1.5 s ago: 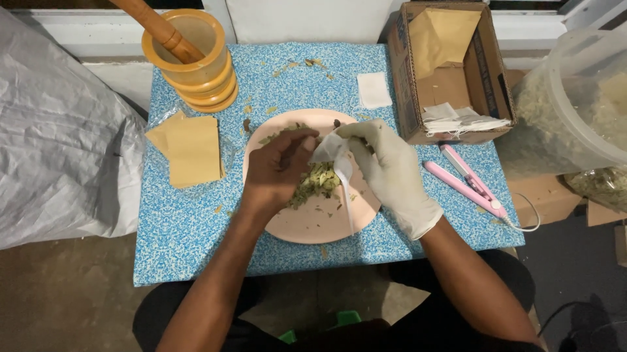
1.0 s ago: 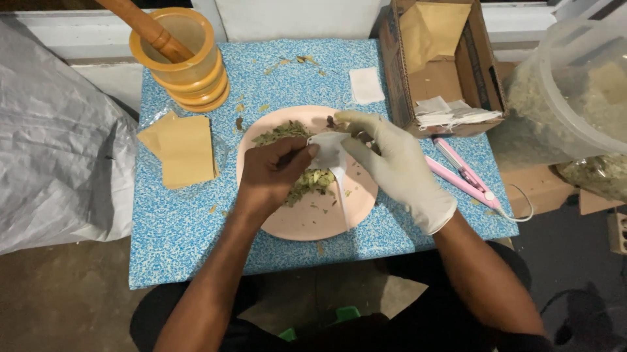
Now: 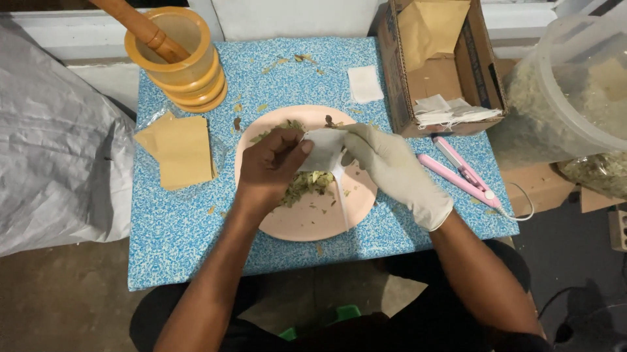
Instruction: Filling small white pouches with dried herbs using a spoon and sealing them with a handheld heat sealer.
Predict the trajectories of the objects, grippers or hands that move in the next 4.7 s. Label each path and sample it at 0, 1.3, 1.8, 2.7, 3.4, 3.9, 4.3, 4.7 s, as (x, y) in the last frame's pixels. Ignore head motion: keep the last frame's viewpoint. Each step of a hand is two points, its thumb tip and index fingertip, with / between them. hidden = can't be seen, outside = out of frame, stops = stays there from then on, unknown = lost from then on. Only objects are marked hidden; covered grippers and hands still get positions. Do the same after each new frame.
small white pouch: (324, 149) (323, 145) (323, 144) (290, 125) stops
white plastic spoon: (340, 190) (340, 190) (340, 190) (336, 179) (359, 165) (354, 184) (347, 178) (347, 177)
left hand: (306, 144)/(307, 145) (307, 144)/(309, 141) (306, 144)/(308, 136) (277, 131)/(281, 106) (296, 145)/(279, 107) (294, 151)/(275, 104) (293, 154)/(276, 103) (288, 155)/(278, 102)
right hand: (346, 137)/(337, 138) (330, 149)/(335, 143) (334, 144)/(336, 142) (357, 187)/(342, 184) (366, 173)/(358, 168) (364, 180)/(356, 179) (354, 177)/(349, 175) (355, 176)/(347, 175)

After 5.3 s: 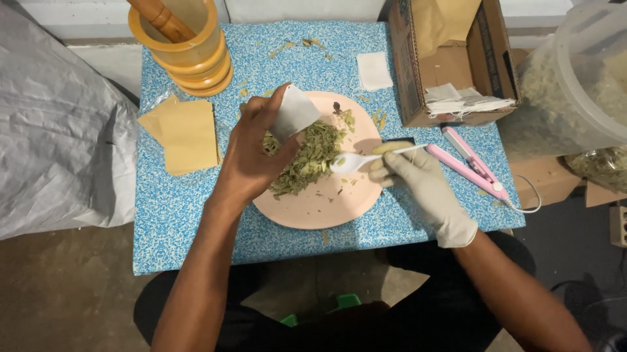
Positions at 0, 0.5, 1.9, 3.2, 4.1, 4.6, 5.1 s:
white plastic spoon: (371, 157) (369, 100) (367, 153) (372, 148) (373, 144) (379, 100) (385, 109)
right hand: (384, 153)/(373, 149) (379, 100)/(370, 95) (377, 150)/(366, 149) (384, 142)/(374, 142) (383, 140)/(372, 137) (391, 98)/(383, 95) (396, 108)/(383, 104)

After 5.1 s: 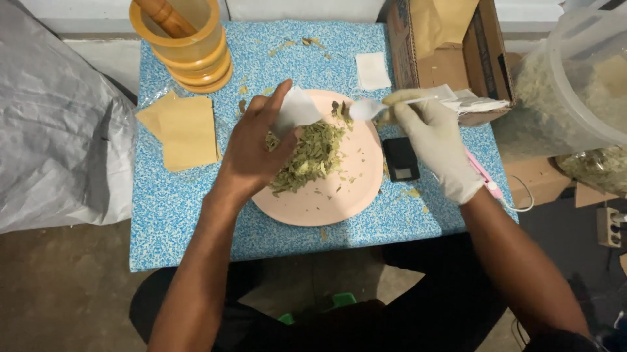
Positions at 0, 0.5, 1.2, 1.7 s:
white plastic spoon: (386, 106) (372, 155) (366, 149) (361, 163)
right hand: (396, 105)/(383, 101) (383, 149)/(372, 150) (377, 148)/(367, 147) (369, 161)/(357, 159)

